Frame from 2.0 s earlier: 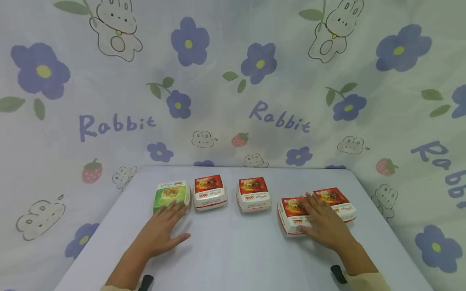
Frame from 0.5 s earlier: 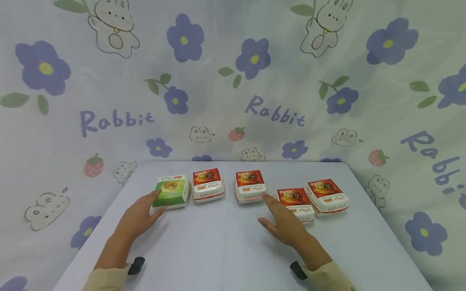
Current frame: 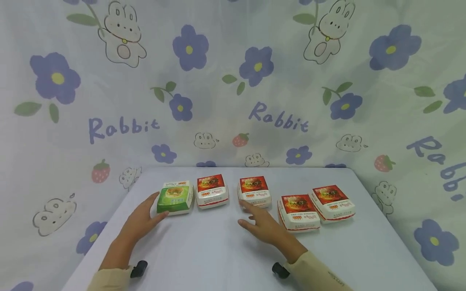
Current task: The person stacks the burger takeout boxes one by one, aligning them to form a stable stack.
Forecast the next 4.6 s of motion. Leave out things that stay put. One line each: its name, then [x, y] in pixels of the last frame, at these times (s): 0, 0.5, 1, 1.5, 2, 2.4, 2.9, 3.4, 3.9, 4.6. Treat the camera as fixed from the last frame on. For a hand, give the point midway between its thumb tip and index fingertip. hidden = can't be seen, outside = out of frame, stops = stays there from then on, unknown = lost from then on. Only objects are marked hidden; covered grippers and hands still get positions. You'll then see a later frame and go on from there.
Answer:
green and white burger box: [175, 197] [175, 197] [177, 197] [177, 197] [178, 198] [178, 199] [177, 194] [180, 189] [188, 186] [201, 189]
red and white burger box: [212, 192] [212, 192] [212, 192] [211, 191] [213, 192] [215, 194] [219, 197] [223, 201] [228, 207] [227, 215]
red and white burger box: [254, 192] [254, 192] [261, 184] stops
left hand: [154, 205] [157, 203] [162, 201] [162, 202] [163, 202] [163, 201] [162, 198] [164, 193] [172, 190] [185, 194]
right hand: [229, 213] [221, 200] [213, 192] [208, 194] [210, 195] [212, 196] [217, 198] [222, 203] [226, 208] [225, 219]

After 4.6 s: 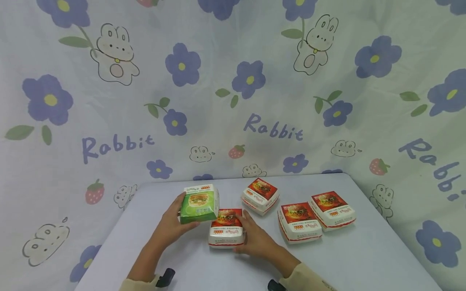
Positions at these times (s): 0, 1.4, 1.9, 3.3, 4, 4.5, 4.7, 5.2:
green and white burger box: [199, 203] [219, 210] [224, 214] [226, 214] [231, 214] stops
red and white burger box: [227, 228] [227, 236] [227, 239] [228, 238] [232, 240] stops
left hand: [183, 209] [203, 214] [206, 220] [206, 227] [209, 225] [208, 225] [207, 224] [211, 222]
right hand: [225, 232] [230, 219] [232, 220] [234, 226] [238, 222] stops

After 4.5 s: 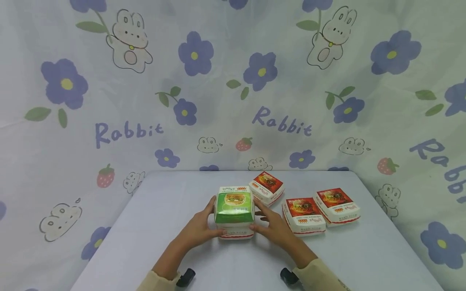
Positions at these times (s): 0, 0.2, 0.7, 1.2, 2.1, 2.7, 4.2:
right hand: [243, 214] [243, 214] [243, 213] [244, 214] [245, 216] [251, 216] [260, 193]

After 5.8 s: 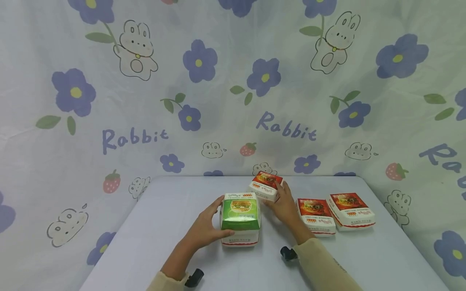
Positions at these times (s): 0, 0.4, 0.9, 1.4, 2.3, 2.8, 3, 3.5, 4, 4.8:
red and white burger box: [267, 187] [269, 180] [270, 175] [269, 173] [261, 180] [255, 185] [251, 187] [246, 191] [244, 192] [241, 195]
left hand: [222, 214] [221, 215] [221, 213] [221, 212] [221, 208] [221, 205] stops
right hand: [263, 191] [267, 185] [269, 179] [269, 178] [262, 184] [255, 188] [252, 190] [246, 192] [246, 194] [246, 199]

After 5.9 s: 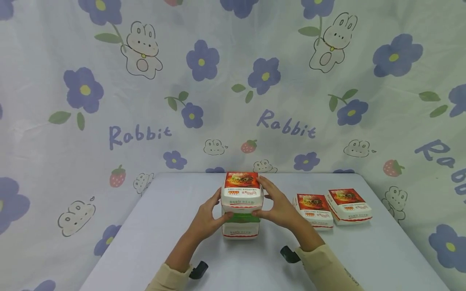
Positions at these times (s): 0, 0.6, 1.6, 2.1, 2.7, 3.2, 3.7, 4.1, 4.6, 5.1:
red and white burger box: [314, 212] [314, 212] [314, 212] [314, 212] [314, 212] [314, 212] [314, 212] [312, 211] [304, 211] [295, 212]
right hand: [246, 196] [247, 197] [248, 197] [252, 197] [260, 198] [278, 197] [300, 197] [303, 205] [302, 205] [300, 208]

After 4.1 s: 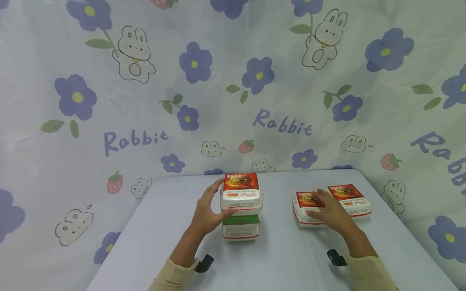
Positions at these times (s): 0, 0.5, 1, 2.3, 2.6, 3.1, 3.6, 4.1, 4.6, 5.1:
red and white burger box: [311, 209] [302, 209] [294, 211] [293, 208] [292, 209] [293, 209] [295, 201] [296, 192] [294, 182] [289, 172]
right hand: [302, 203] [301, 203] [299, 206] [292, 213] [292, 213] [293, 210] [297, 201] [301, 192] [298, 182] [292, 172]

